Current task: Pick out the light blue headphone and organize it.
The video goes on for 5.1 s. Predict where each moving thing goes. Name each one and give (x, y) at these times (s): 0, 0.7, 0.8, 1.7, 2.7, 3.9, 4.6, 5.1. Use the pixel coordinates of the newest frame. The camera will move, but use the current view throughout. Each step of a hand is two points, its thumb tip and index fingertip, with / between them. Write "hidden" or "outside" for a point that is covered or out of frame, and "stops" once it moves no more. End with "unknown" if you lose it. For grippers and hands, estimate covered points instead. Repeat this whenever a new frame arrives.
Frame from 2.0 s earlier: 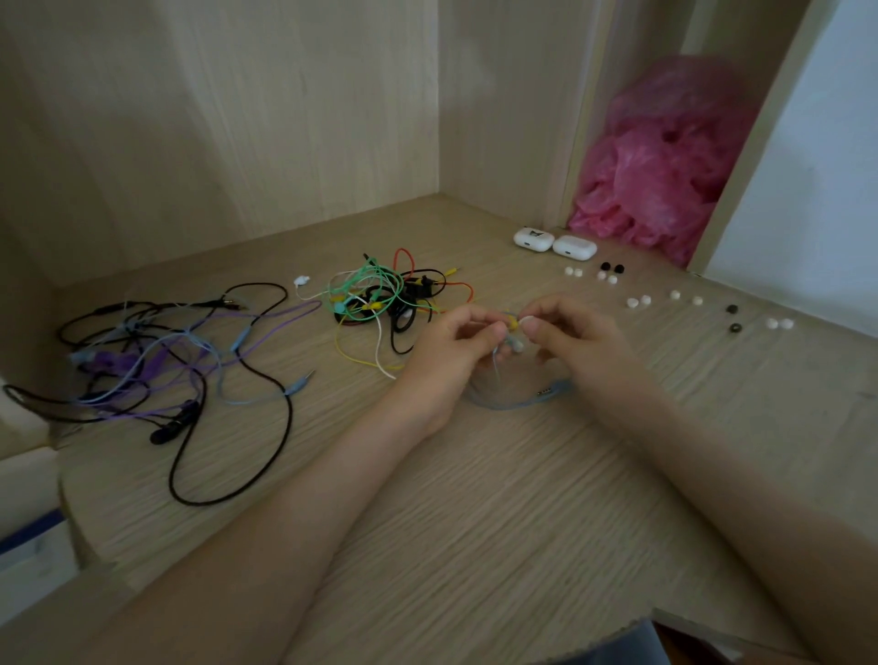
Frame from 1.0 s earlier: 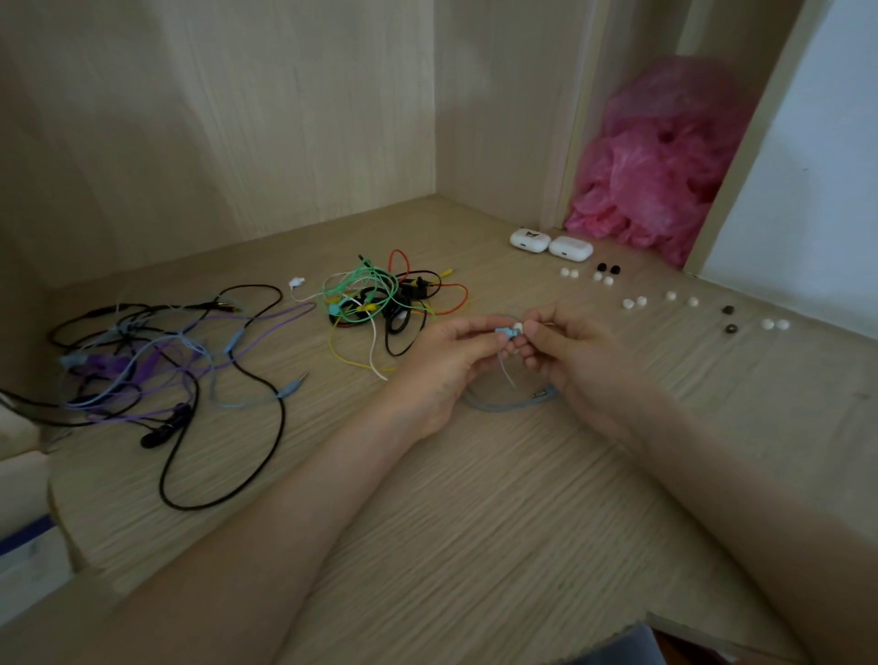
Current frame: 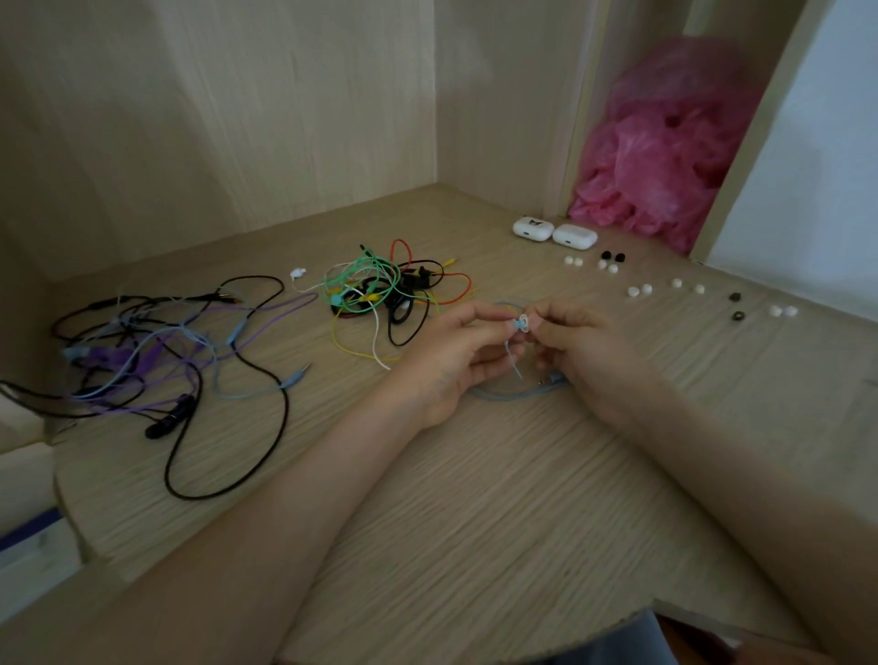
light blue wired earphones: (513, 362) (513, 363) (514, 365) (511, 362) (511, 363) (509, 366) (501, 375) (497, 377)
left hand: (518, 327)/(521, 316) (516, 331)/(516, 319) (516, 332)/(516, 320) (511, 330)/(518, 316) (507, 330)/(521, 325) (504, 338)/(516, 331) (507, 323)/(523, 320) (497, 321)/(511, 315)
right hand: (523, 319)/(513, 329) (522, 318)/(518, 331) (523, 319)/(517, 332) (517, 316)/(521, 323) (521, 317)/(513, 324) (513, 325)/(510, 333) (509, 324)/(507, 320) (556, 344)/(525, 297)

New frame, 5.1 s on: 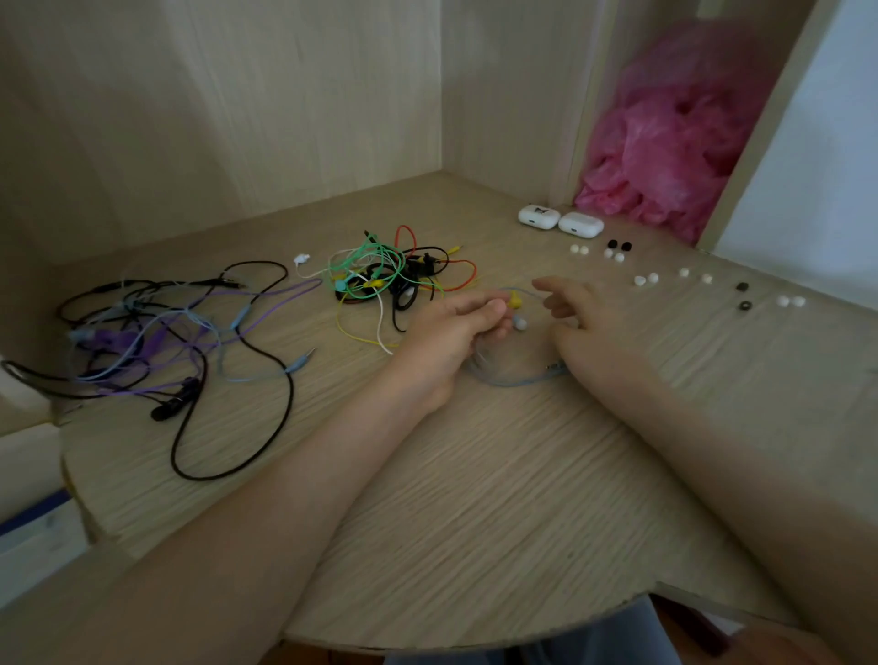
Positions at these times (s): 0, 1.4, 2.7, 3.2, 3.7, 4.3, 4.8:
light blue wired earphones: (502, 363) (534, 348) (497, 233) (371, 229) (192, 143) (187, 209) (235, 257)
left hand: (503, 307)/(517, 301) (501, 305)/(525, 298) (421, 342)/(337, 362) (412, 186)/(429, 220) (225, 77)/(245, 121) (223, 196)/(243, 232) (272, 261)/(268, 294)
right hand: (562, 332)/(531, 284) (585, 301)/(596, 290) (499, 175)/(481, 173) (382, 226)/(434, 73) (302, 356)/(294, 315) (367, 335)/(381, 333) (292, 238)/(285, 244)

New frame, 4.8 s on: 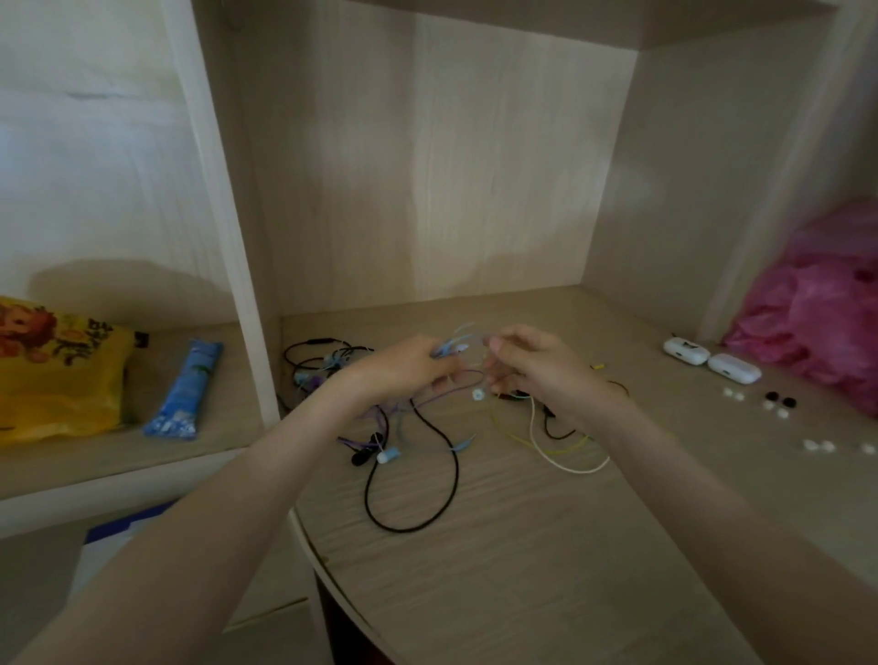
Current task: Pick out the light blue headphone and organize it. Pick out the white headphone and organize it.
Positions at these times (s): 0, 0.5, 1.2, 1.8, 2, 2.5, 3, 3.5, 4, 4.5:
light blue wired earphones: (446, 351) (381, 397) (422, 392) stops
white wired earphones: (538, 441) (538, 441) (538, 441) (583, 380) (595, 321) (619, 213) (669, 194) (780, 150) (706, 113) (648, 142)
tangle of green, yellow, red and black earphones: (551, 409) (551, 409) (540, 385) (555, 390) stops
left hand: (467, 357)/(457, 383) (407, 374)/(386, 336) (488, 357)/(475, 363) (501, 353)/(495, 365) (529, 291)/(529, 310) (506, 190)/(520, 210) (568, 219)/(552, 246) (637, 285)/(616, 291) (570, 185)/(589, 220) (560, 199)/(565, 226)
right hand: (488, 343)/(480, 346) (510, 413)/(506, 416) (548, 362)/(557, 384) (569, 343)/(551, 335) (533, 319)/(533, 281) (552, 266)/(537, 287) (587, 237)/(580, 241) (601, 197)/(593, 206) (551, 318)/(539, 302) (574, 314)/(567, 340)

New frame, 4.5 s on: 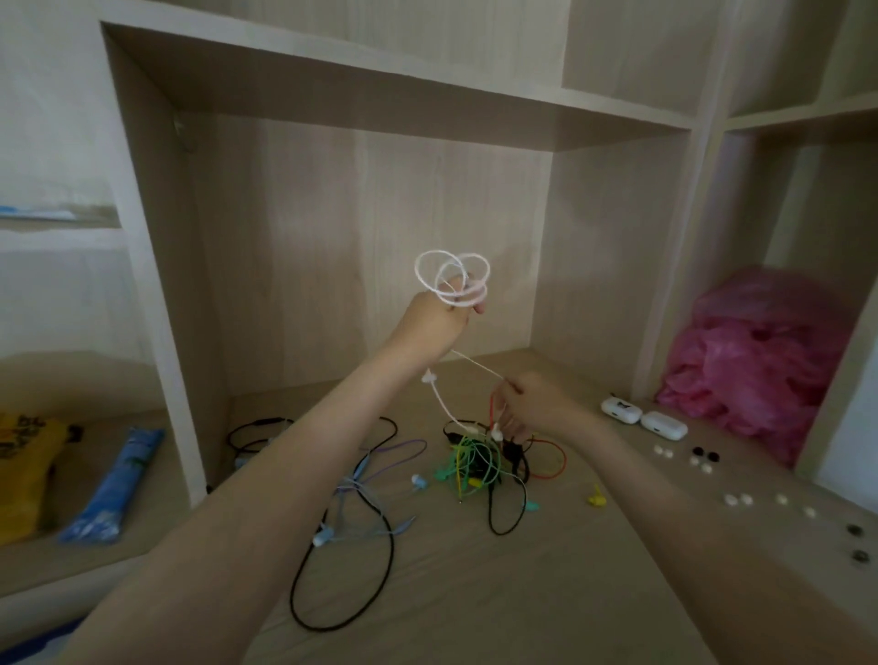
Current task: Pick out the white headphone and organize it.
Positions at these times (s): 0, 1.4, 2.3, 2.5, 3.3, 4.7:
white wired earphones: (453, 295) (660, 555) (637, 567) (633, 575) (644, 582) (668, 541)
left hand: (474, 288)/(480, 312) (616, 446)/(632, 485) (562, 484)/(584, 503) (562, 469)/(583, 489) (561, 444)/(581, 462) (583, 463)/(571, 483)
right hand: (503, 385)/(498, 411) (643, 496)/(639, 509) (671, 481)/(667, 513) (681, 479)/(670, 494) (656, 507)/(676, 517) (760, 480)/(742, 484)

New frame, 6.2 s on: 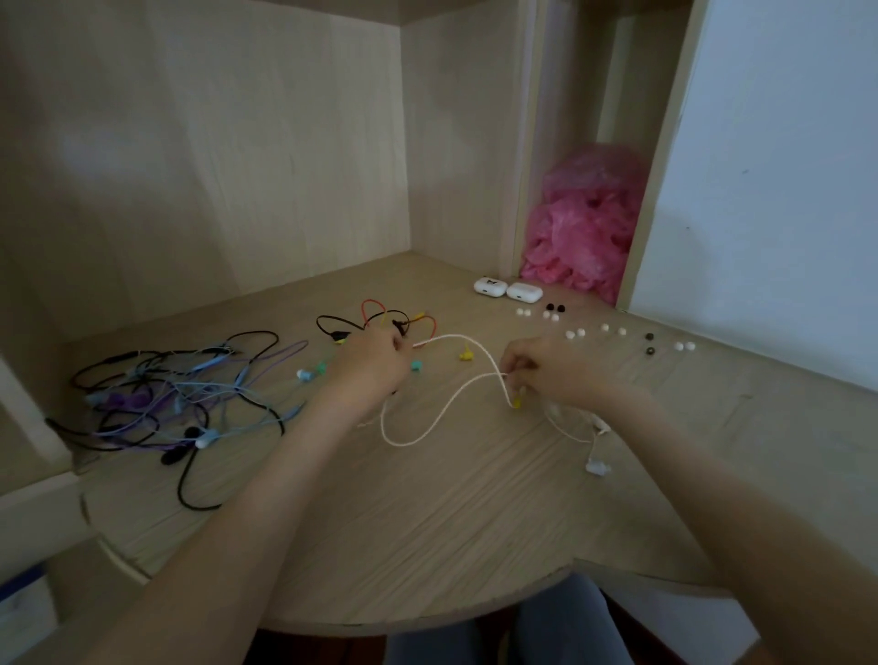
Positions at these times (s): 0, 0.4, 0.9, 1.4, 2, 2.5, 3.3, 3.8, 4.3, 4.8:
white wired earphones: (466, 380) (489, 403) (523, 398) (479, 403) (479, 386) (507, 377) (487, 377) (490, 377) (501, 384) (511, 373)
white silicone ear tip: hidden (574, 335) (574, 335) (574, 335) (574, 335) hidden hidden (562, 333) (543, 338) (518, 345)
left hand: (405, 337)/(405, 353) (526, 341)/(524, 308) (514, 391)/(505, 349) (622, 468)/(597, 423) (563, 356)/(554, 357) (523, 331)/(533, 341) (507, 292)/(518, 309) (509, 304)/(514, 323) (507, 338)/(509, 345) (506, 336)/(520, 355)
right hand: (510, 377)/(500, 375) (519, 346)/(497, 332) (584, 470)/(563, 410) (588, 427)/(579, 430) (576, 383)/(570, 376) (539, 331)/(523, 328) (575, 332)/(567, 320) (563, 330)/(555, 334) (535, 352)/(530, 349) (517, 340)/(510, 336)

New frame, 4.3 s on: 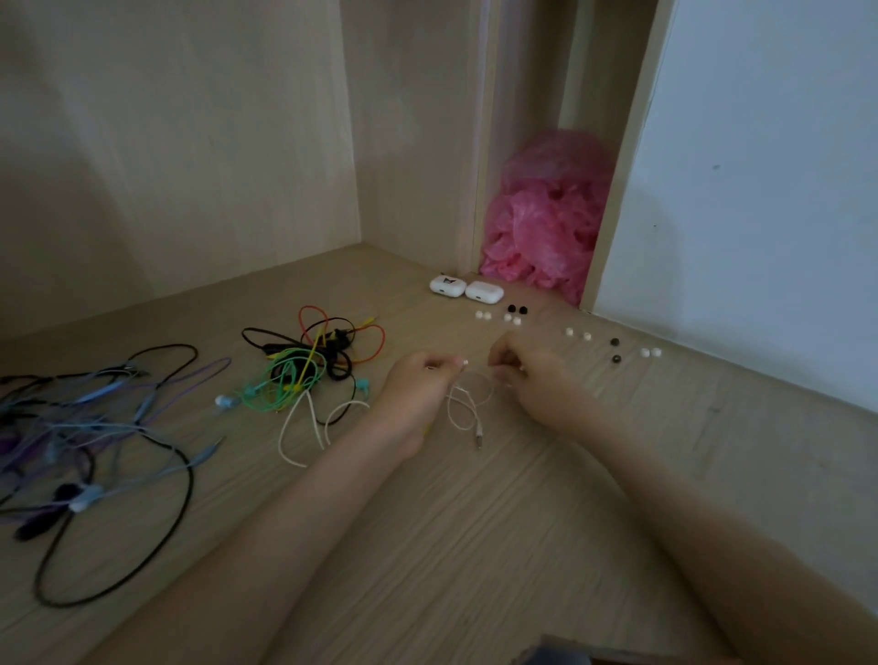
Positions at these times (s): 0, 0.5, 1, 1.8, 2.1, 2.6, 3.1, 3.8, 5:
white silicone ear tip: (504, 349) (477, 362) (482, 371) (476, 368) (475, 368) (471, 370) (466, 363) hidden hidden
left hand: (464, 354)/(466, 360) (462, 353)/(479, 376) (473, 362)/(490, 382) (466, 368)/(478, 373) (466, 366)/(477, 372) (464, 365)/(468, 379) (456, 364)/(471, 363) (465, 374)/(475, 372) (477, 377)/(466, 379)
right hand: (496, 366)/(490, 363) (475, 357)/(467, 353) (480, 371)/(470, 368) (474, 372)/(470, 374) (475, 369)/(466, 380) (465, 371)/(459, 386) (469, 360)/(468, 353) (513, 373)/(507, 370) (477, 364)/(474, 361)

